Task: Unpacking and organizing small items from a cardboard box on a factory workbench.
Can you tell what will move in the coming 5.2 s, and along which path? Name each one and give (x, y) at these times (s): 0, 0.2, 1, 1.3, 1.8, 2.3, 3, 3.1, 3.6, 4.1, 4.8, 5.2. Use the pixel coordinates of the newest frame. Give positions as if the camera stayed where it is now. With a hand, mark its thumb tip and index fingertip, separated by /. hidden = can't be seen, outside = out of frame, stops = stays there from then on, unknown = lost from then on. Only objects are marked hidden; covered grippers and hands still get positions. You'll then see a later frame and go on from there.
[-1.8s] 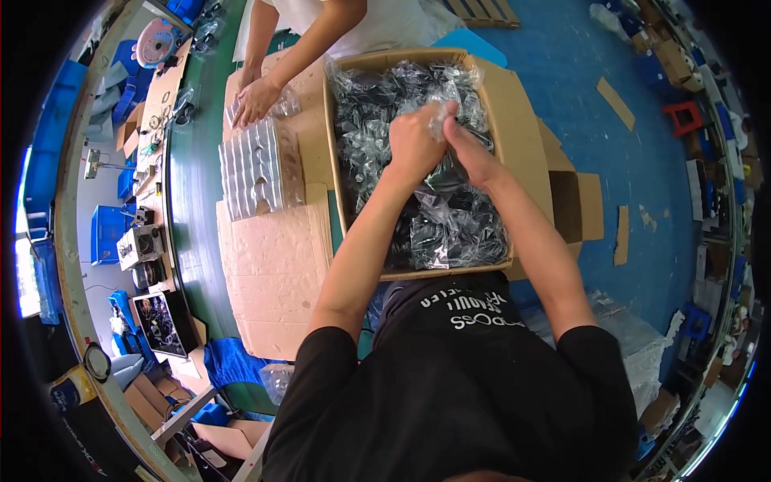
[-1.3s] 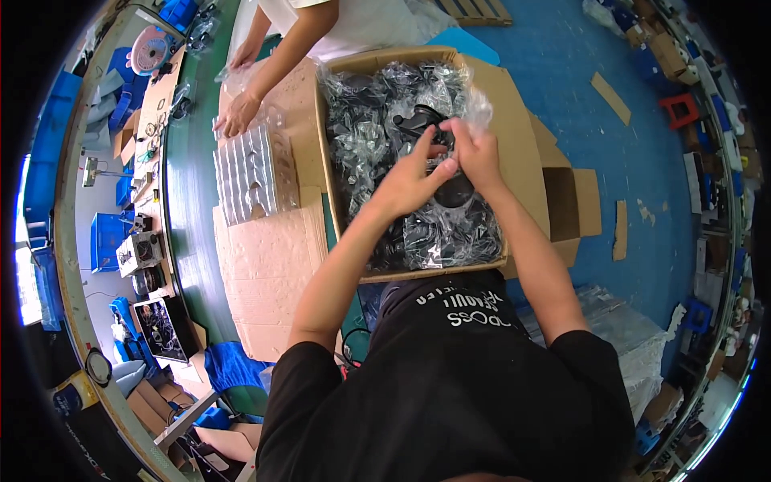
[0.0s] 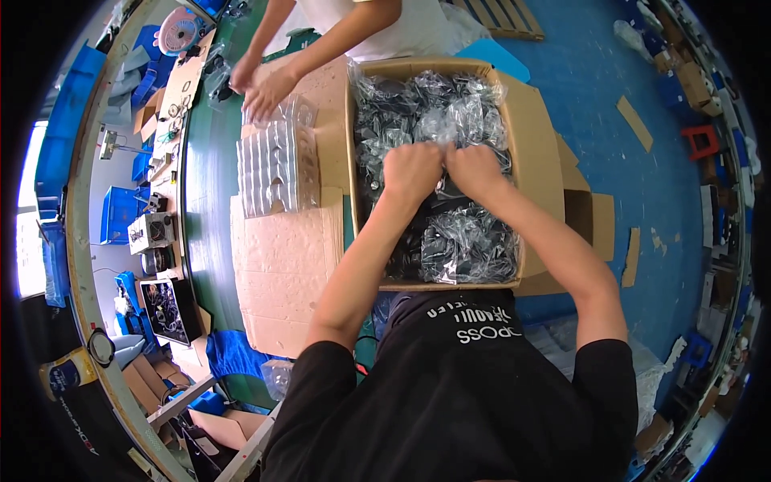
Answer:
bunch of clear plastic bags: (440, 128) (479, 103) (499, 108) (472, 85) (519, 125) (487, 165) (540, 164) (547, 163) (485, 133) (469, 100) (532, 187) (536, 183)
black bicycle bell: hidden hidden (425, 114) (432, 132) (467, 164) hidden hidden hidden hidden hidden hidden hidden
left hand: (434, 148)/(416, 164) (435, 137)/(414, 146) (415, 90)/(417, 91) (434, 89)/(438, 90) (481, 179)/(468, 127) (440, 193)/(443, 177) (465, 111)/(466, 115) (443, 92)/(450, 99) (396, 111)/(380, 103) (450, 129)/(453, 113) (481, 120)/(469, 102) (477, 100)/(468, 96)
right hand: (461, 154)/(462, 149) (483, 121)/(476, 129) (490, 118)/(481, 108) (454, 98)/(438, 87) (502, 118)/(484, 117) (468, 161)/(460, 132) (535, 169)/(522, 177) (535, 162)/(518, 157) (479, 165)/(473, 165) (470, 120)/(484, 133) (533, 182)/(528, 187) (541, 180)/(538, 197)

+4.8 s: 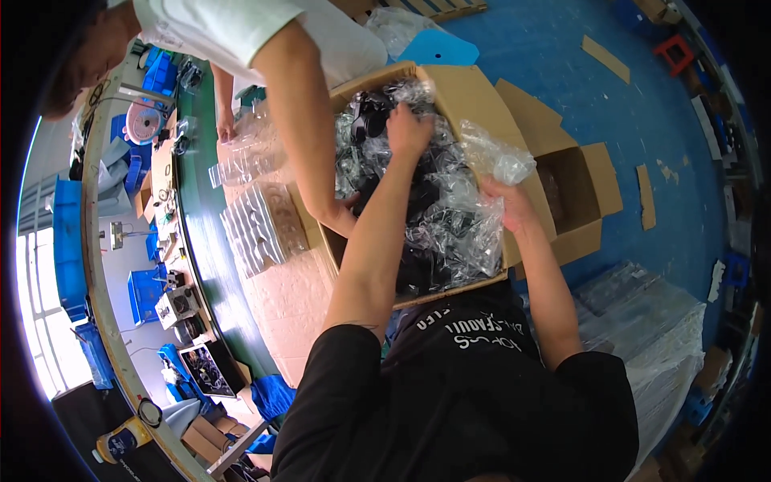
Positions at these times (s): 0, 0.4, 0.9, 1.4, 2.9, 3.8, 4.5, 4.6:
bunch of clear plastic bags: (494, 175) (498, 169) (459, 148) (438, 153) (523, 179) (403, 177) (433, 185) (433, 192)
black bicycle bell: hidden (413, 97) (407, 118) (394, 163) hidden hidden hidden hidden
left hand: (430, 121)/(414, 107) (419, 103)/(411, 102) (362, 90)/(377, 94) (348, 154)/(356, 151) (407, 113)/(416, 107) (370, 181)/(374, 176) (408, 204)/(405, 196) (405, 207)/(401, 201)
right hand: (494, 169)/(489, 176) (501, 164)/(504, 183) (459, 131)/(444, 135) (425, 164)/(427, 137) (503, 185)/(498, 165) (415, 212)/(408, 185) (414, 223)/(409, 194) (412, 230)/(406, 196)

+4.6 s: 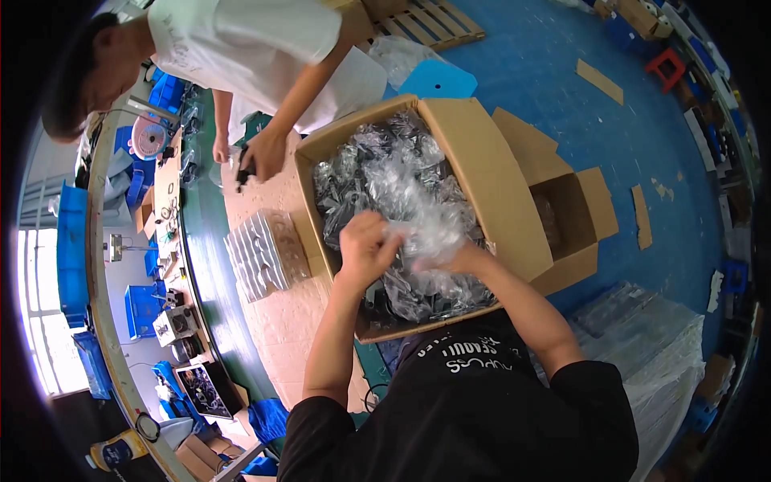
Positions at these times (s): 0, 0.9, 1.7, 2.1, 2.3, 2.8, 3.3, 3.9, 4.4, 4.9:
bunch of clear plastic bags: (431, 224) (450, 175) (449, 167) (465, 198) (461, 209) (451, 251) (474, 240) (424, 153) (478, 170) (486, 180)
black bicycle bell: hidden (419, 236) (406, 208) (413, 217) (391, 221) (373, 204) hidden hidden hidden hidden
black bicycle bell: hidden hidden hidden hidden hidden hidden (416, 153) (409, 207) hidden hidden
left hand: (404, 239)/(400, 233) (382, 236)/(381, 215) (414, 225)/(384, 197) (417, 227)/(385, 205) (406, 219)/(380, 204) (389, 201)/(381, 190) (413, 133)/(402, 122) (408, 162)/(405, 148) (402, 181)/(392, 161) (398, 139)/(390, 138)
right hand: (411, 261)/(405, 229) (430, 197)/(425, 183) (425, 182)/(422, 188) (459, 173)/(460, 176) (460, 179)/(458, 182) (451, 244)/(446, 244) (463, 249)/(457, 237) (417, 166)/(408, 154) (472, 152)/(459, 148) (476, 163)/(468, 172)

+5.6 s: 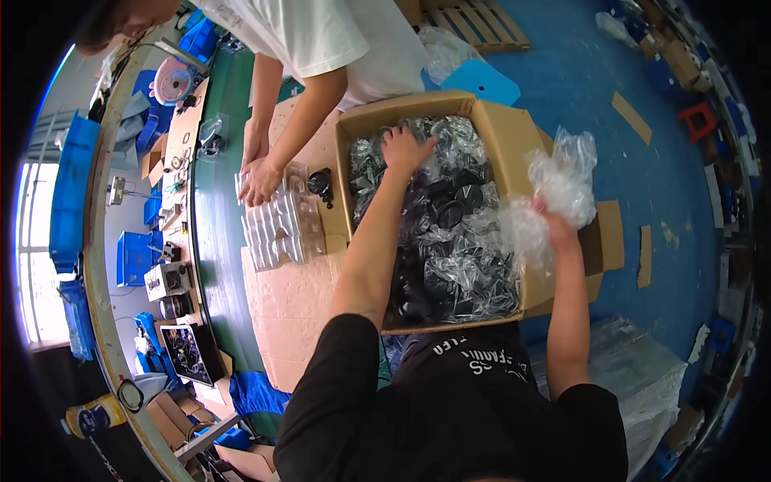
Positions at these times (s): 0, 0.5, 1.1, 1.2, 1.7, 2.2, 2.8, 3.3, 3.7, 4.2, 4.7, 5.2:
bunch of clear plastic bags: (551, 195) (541, 201) (467, 201) (463, 197) (459, 214) (510, 227) (508, 195) (514, 159) (520, 212) (506, 213) (458, 212) (460, 223)
black bicycle bell: hidden (412, 174) (420, 193) (426, 210) (428, 208) (439, 193) hidden hidden hidden hidden hidden hidden
black bicycle bell: hidden hidden hidden hidden hidden hidden hidden hidden (383, 202) (403, 188) (411, 178) (401, 183)
left hand: (426, 138)/(408, 130) (411, 135)/(406, 128) (381, 162)/(386, 158) (388, 185)/(386, 176) (437, 208)/(431, 177) (417, 237)/(415, 199) (383, 147)/(385, 146) (385, 184)/(379, 159) (395, 223)/(379, 190) (400, 216)/(382, 189) (409, 187)/(396, 156) (404, 190)/(405, 170)
right hand: (533, 203)/(534, 185) (525, 205)/(528, 187) (452, 190)/(450, 176) (449, 193)/(446, 182) (451, 188)/(440, 187) (506, 200)/(494, 195) (490, 194)/(487, 180) (498, 167)/(498, 141) (512, 220)/(508, 199) (504, 212)/(499, 200) (450, 200)/(439, 189) (445, 236)/(444, 218)

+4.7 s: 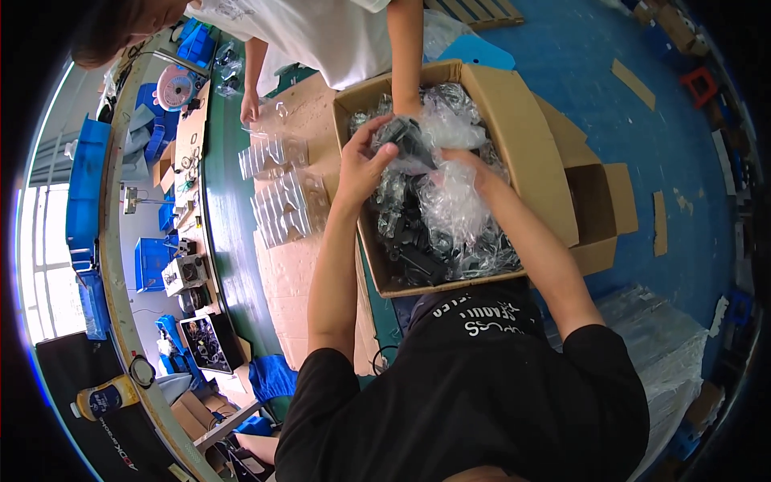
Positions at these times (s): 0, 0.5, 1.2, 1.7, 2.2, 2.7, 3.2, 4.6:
bunch of clear plastic bags: (454, 169) (457, 179) (441, 114) (473, 111) (466, 112) (457, 118) (457, 146) (484, 187)
left hand: (402, 146)/(387, 120) (396, 148)/(396, 132) (415, 91)/(413, 90) (424, 92)/(422, 83) (442, 139)/(429, 115) (426, 126)/(422, 133) (417, 106)/(411, 102) (402, 154)/(432, 136)
right hand: (444, 157)/(433, 149) (442, 192)/(441, 177) (428, 120)/(424, 97) (445, 114)/(447, 91) (450, 110)/(450, 97) (439, 117)/(442, 99) (447, 118)/(445, 108) (481, 139)/(467, 134)

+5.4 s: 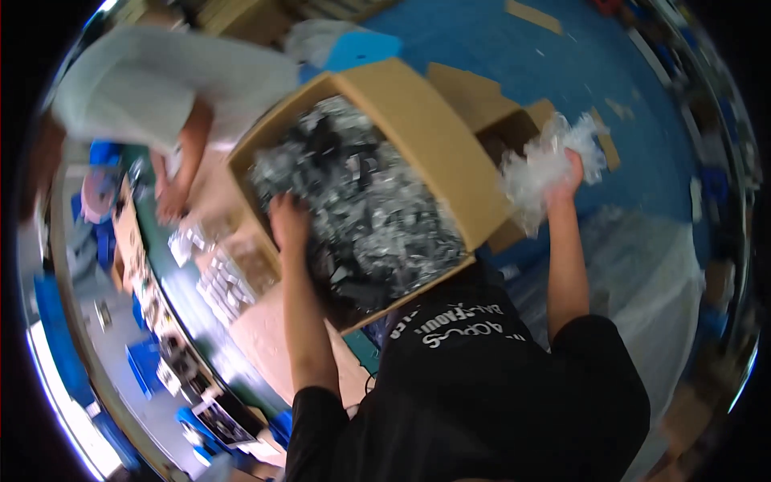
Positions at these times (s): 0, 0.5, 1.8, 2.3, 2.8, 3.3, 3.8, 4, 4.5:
bunch of clear plastic bags: (548, 166) (512, 177) hidden hidden hidden hidden hidden hidden hidden
small bunch of clear plastic bags: hidden hidden (321, 175) (364, 150) (372, 152) (402, 165) (348, 209) (356, 222) (369, 193)
black bicycle bell: hidden hidden (334, 183) (356, 175) (349, 179) (355, 192) hidden hidden hidden
black bicycle bell: hidden hidden hidden hidden hidden (299, 177) (314, 180) (337, 209) (348, 204)
left hand: (303, 205)/(299, 199) (288, 229)/(286, 220) (353, 203)/(313, 181) (357, 182)/(341, 173) (361, 197)/(328, 162) (318, 176)/(305, 178) (288, 179)/(303, 185) (321, 195)/(333, 201) (349, 225)/(341, 222)
right hand: (566, 148)/(550, 145) (530, 162)/(527, 167) (319, 161)/(324, 161) (354, 157)/(348, 163) (372, 128)/(372, 143) (395, 158)/(392, 177) (344, 203)/(326, 183) (349, 221)/(323, 210) (353, 196)/(341, 186)

